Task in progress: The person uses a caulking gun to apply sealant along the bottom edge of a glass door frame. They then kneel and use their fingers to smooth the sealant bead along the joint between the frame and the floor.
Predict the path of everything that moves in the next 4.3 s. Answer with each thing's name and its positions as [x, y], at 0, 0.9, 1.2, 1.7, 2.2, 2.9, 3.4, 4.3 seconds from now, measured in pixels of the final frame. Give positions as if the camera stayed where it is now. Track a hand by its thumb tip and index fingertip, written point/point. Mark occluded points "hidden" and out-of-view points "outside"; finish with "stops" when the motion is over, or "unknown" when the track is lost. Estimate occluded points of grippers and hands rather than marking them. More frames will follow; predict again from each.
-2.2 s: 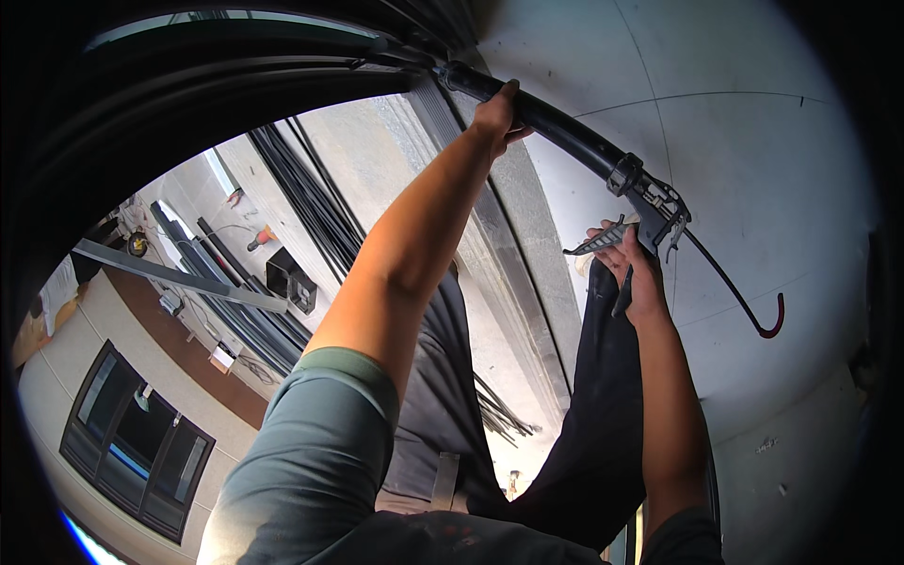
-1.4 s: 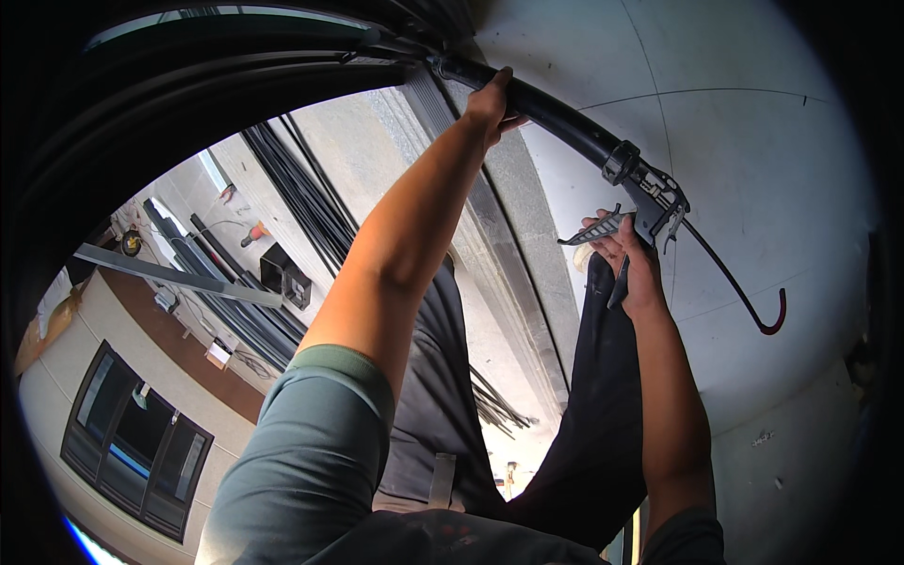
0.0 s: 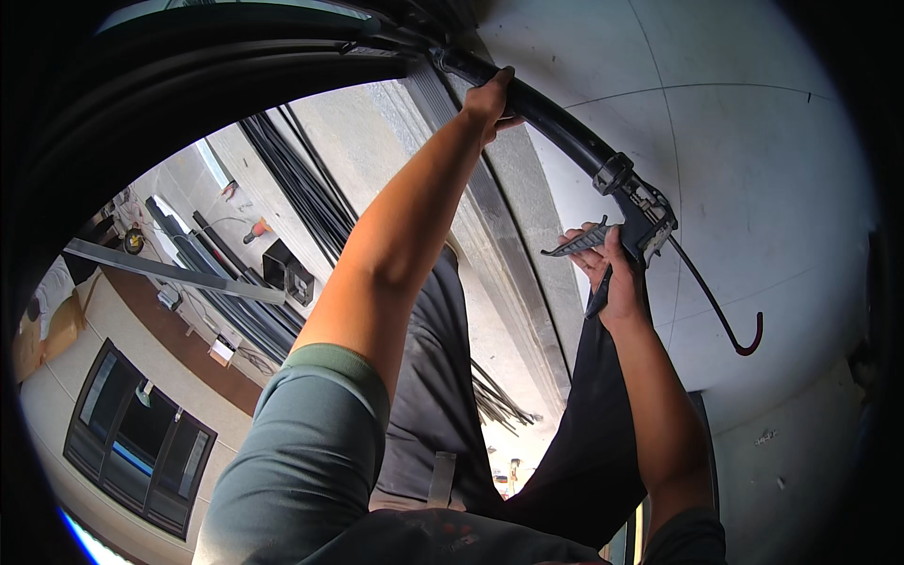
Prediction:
black caulking gun with red hook: [606, 167] [604, 167] [604, 165] [624, 125] [612, 120] [622, 109] [632, 117] [630, 135]
left hand: [511, 70]/[516, 85] [514, 67]/[516, 87] [511, 67]/[514, 86] [501, 57]/[514, 70] [492, 54]/[504, 70] [494, 62]/[509, 71] [505, 72]/[519, 79] [507, 87]/[525, 99]
right hand: [617, 231]/[585, 229] [618, 227]/[583, 235] [616, 226]/[582, 234] [669, 192]/[620, 185] [661, 177]/[609, 183] [672, 164]/[640, 173] [679, 169]/[652, 175] [677, 180]/[656, 219]

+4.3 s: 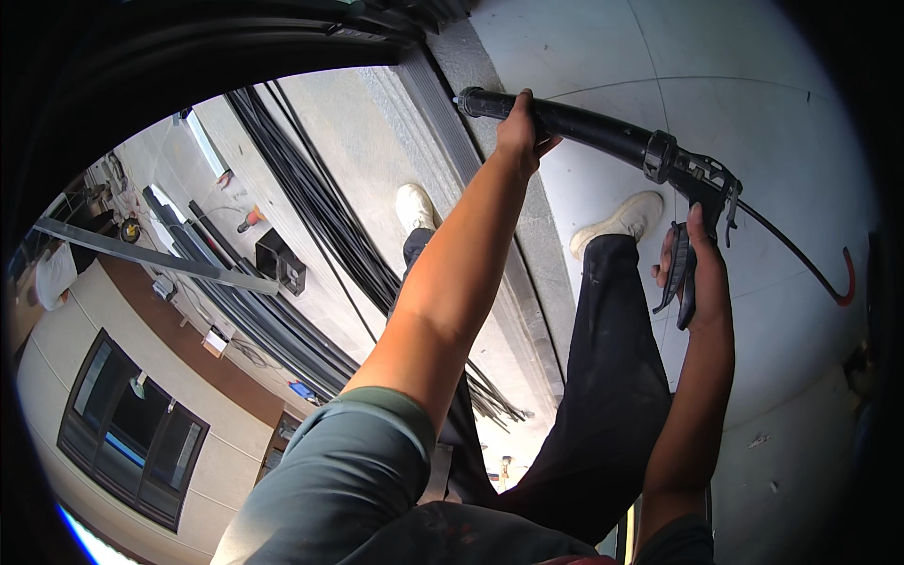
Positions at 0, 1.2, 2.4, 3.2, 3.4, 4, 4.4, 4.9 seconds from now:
black caulking gun with red hook: [650, 151] [641, 163] [634, 159] [623, 159] [620, 154] [625, 151] [630, 152] [631, 159]
left hand: [524, 92]/[540, 105] [520, 112]/[530, 129] [506, 117]/[523, 132] [499, 124]/[514, 136] [497, 126]/[510, 138] [498, 115]/[513, 127] [507, 122]/[520, 133] [502, 131]/[519, 141]
right hand: [698, 204]/[673, 240] [680, 221]/[650, 234] [662, 222]/[665, 255] [651, 215]/[663, 252] [665, 207]/[640, 228] [663, 204]/[652, 236] [666, 203]/[664, 237] [669, 208]/[673, 244]

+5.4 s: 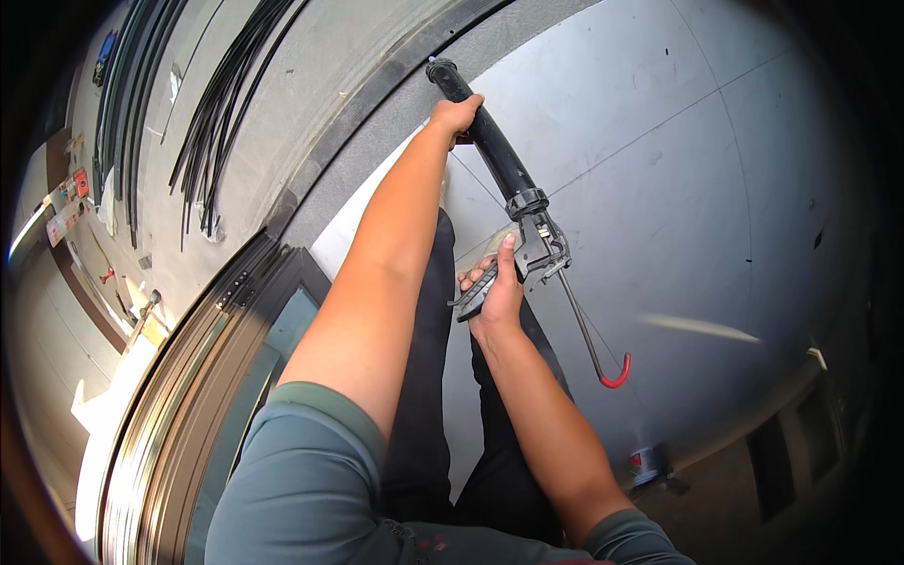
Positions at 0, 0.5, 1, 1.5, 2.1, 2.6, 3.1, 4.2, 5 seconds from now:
black caulking gun with red hook: [523, 196] [521, 199] [516, 203] [497, 222] [489, 234] [480, 236] [466, 233] [478, 212] [528, 277]
left hand: [485, 97]/[475, 113] [486, 93]/[474, 111] [485, 95]/[476, 112] [465, 114]/[458, 132] [448, 128]/[444, 144] [434, 138]/[433, 152] [413, 143]/[422, 156] [430, 150]/[429, 165] [480, 190]/[464, 208]
right hand: [515, 236]/[490, 266] [515, 244]/[477, 246] [506, 247]/[474, 259] [481, 265]/[456, 286] [474, 282]/[452, 306] [470, 291]/[446, 306] [492, 318]/[447, 299] [517, 285]/[520, 276] [556, 372]/[562, 335]

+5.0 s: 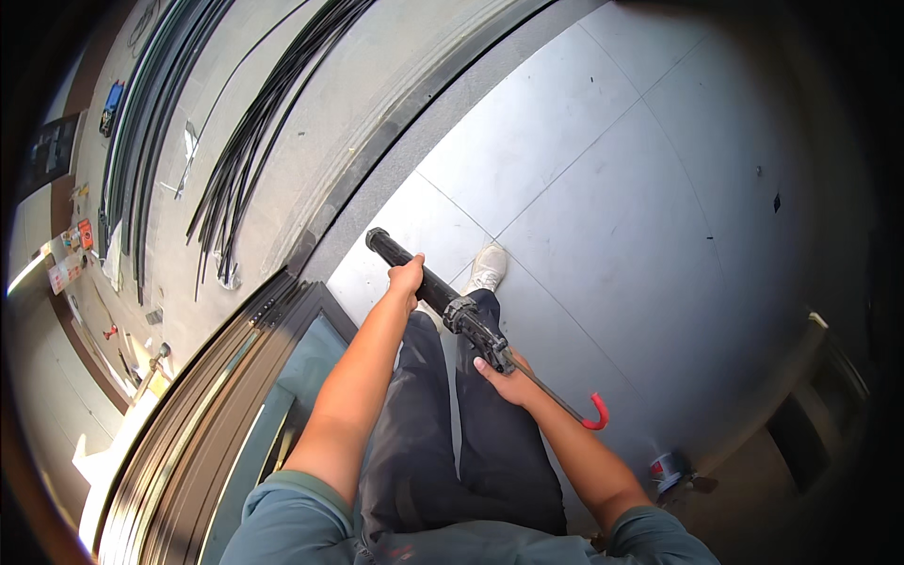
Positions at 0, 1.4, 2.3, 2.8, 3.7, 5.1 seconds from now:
black caulking gun with red hook: [453, 307] [614, 185] [601, 153] [601, 158] [598, 155] [599, 171]
left hand: [418, 253]/[410, 268] [584, 104]/[568, 118] [565, 88]/[551, 101] [562, 91]/[548, 105] [563, 89]/[550, 104] [558, 104]/[542, 121]
right hand: [473, 361]/[478, 340] [612, 221]/[588, 215] [622, 176]/[579, 178] [621, 183]/[580, 185] [614, 181]/[579, 186] [623, 189]/[587, 197]

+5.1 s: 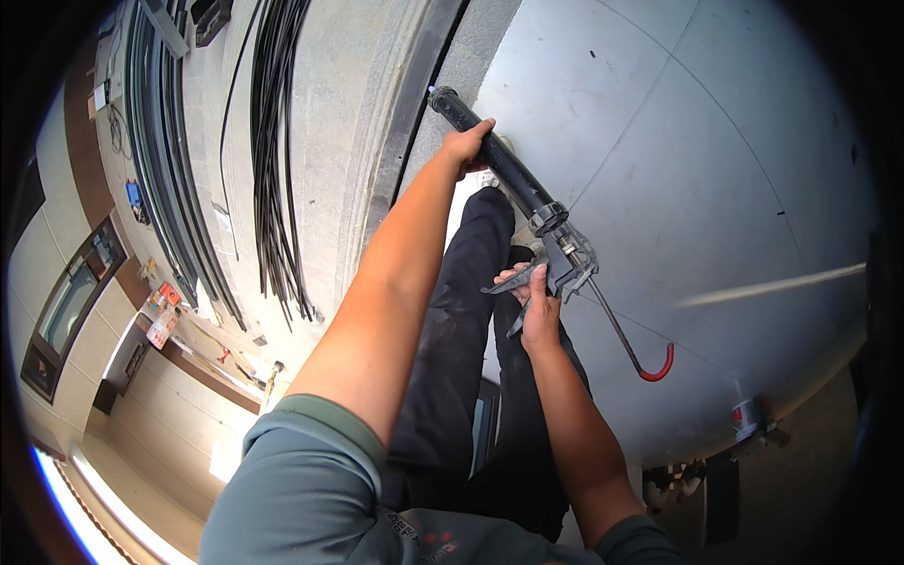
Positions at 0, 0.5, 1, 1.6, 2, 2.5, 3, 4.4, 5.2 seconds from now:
black caulking gun with red hook: [542, 212] [526, 266] [674, 376] [757, 346] [797, 256] [741, 216] [551, 277] [307, 383] [432, 531]
dark-framed glass door: hidden hidden hidden [394, 544] [394, 544] [394, 544] [400, 536] [294, 460] [273, 435]
left hand: [493, 123]/[487, 142] [456, 195]/[471, 211] [513, 217]/[524, 232] [339, 378]/[345, 375] [483, 450]/[481, 442] [482, 485]/[491, 480] [464, 539]/[484, 542] [399, 511]/[405, 520] [375, 505]/[379, 513]
right hand: [544, 266]/[516, 268] [594, 371]/[559, 400] [703, 553]/[661, 529] [745, 368]/[743, 372] [771, 319]/[782, 315] [748, 254]/[765, 232] [594, 300]/[617, 267] [400, 361]/[417, 346] [417, 382]/[438, 377]

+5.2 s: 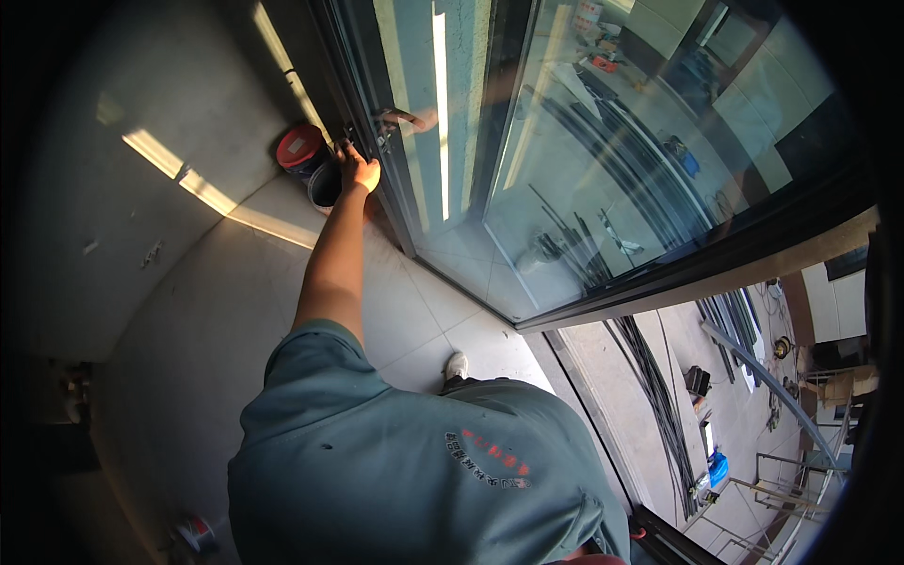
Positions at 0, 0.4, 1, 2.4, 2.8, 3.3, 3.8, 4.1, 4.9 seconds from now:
black caulking gun with red hook: [637, 534] [638, 529] [575, 519] [586, 489] [564, 481] [538, 443] [520, 410] [518, 408] [525, 404]
dark-framed glass door: [558, 141] [559, 136] [501, 165] [298, 172] stops
left hand: [372, 158]/[343, 139] [375, 157]/[346, 138] [372, 154]/[330, 142] [594, 420]/[580, 429] [573, 415]/[564, 420] [551, 385]/[547, 388] [539, 366]/[528, 368] [534, 362]/[521, 360] [536, 357]/[532, 360]
right hand: [590, 466]/[586, 476] [587, 468]/[582, 479] [570, 517]/[563, 527] [576, 526]/[582, 522] [548, 498]/[541, 499] [520, 463]/[520, 463] [519, 431]/[531, 420] [521, 430]/[530, 420] [531, 427]/[538, 416]

